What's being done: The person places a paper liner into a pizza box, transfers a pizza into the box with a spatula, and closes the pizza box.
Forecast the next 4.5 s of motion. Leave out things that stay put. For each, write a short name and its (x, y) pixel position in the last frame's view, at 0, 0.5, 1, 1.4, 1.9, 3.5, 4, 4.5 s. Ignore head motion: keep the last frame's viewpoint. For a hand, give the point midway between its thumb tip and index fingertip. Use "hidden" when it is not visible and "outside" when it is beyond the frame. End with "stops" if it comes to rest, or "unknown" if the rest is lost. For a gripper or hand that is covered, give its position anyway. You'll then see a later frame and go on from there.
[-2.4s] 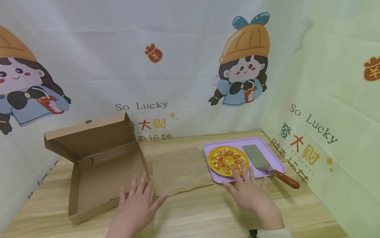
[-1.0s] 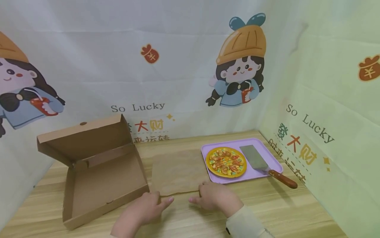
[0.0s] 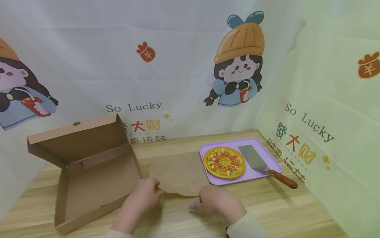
brown paper liner: (176, 173) (176, 174) (169, 172) (157, 167) (141, 169) hidden (102, 183) (102, 183)
left hand: (160, 183) (155, 180) (147, 177) (138, 175) (121, 178) unknown
right hand: (193, 201) (191, 200) (196, 192) (201, 189) (205, 185) (208, 188) (208, 187) (209, 184)

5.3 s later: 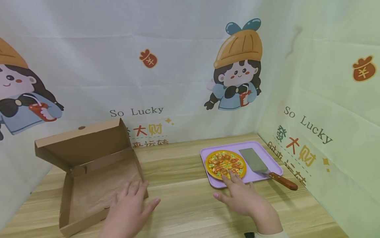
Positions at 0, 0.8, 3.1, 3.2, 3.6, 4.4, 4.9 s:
metal spatula with wooden handle: (263, 170) (263, 170) (262, 170) (263, 170) (263, 167) (267, 163) (258, 186)
right hand: (212, 180) (216, 176) (261, 174) (261, 175) (262, 168) (267, 162) (262, 179)

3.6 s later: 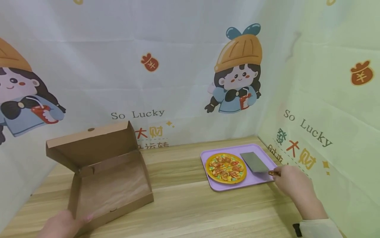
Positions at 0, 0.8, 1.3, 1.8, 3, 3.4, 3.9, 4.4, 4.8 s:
metal spatula with wooden handle: (263, 169) (267, 166) (259, 188) (254, 194) (250, 196) (249, 197) (244, 193) (244, 190) (241, 186)
right hand: (262, 170) (267, 164) (262, 182) (257, 187) (252, 194) (253, 196) (250, 194) (247, 194) (246, 189)

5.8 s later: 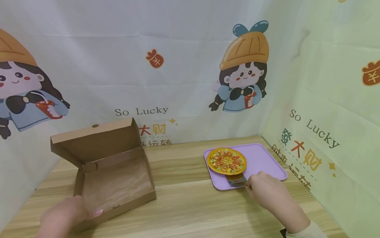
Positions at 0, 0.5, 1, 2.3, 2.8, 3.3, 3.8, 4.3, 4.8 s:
right hand: (242, 186) (240, 186) (239, 184) (235, 182) (239, 184) (239, 186) (239, 186) (240, 182) (241, 180)

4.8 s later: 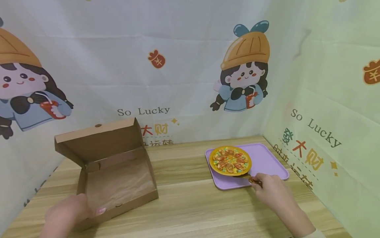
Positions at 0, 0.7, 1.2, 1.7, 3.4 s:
toy pizza: (230, 161) (219, 158) (200, 159) (165, 163) (116, 179)
metal spatula with wooden handle: (246, 177) (236, 173) (218, 173) (186, 175) (137, 183)
right hand: (243, 179) (234, 177) (219, 175) (190, 176) (144, 183)

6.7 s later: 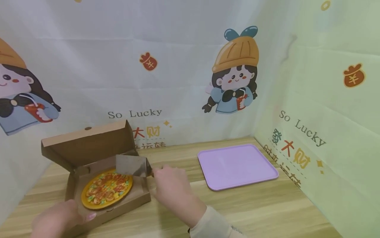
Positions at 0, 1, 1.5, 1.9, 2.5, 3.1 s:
metal spatula with wooden handle: (140, 167) (167, 166) (189, 157) (203, 154) (225, 160) (224, 170)
right hand: (156, 178) (179, 175) (199, 165) (210, 162) (226, 167) (224, 175)

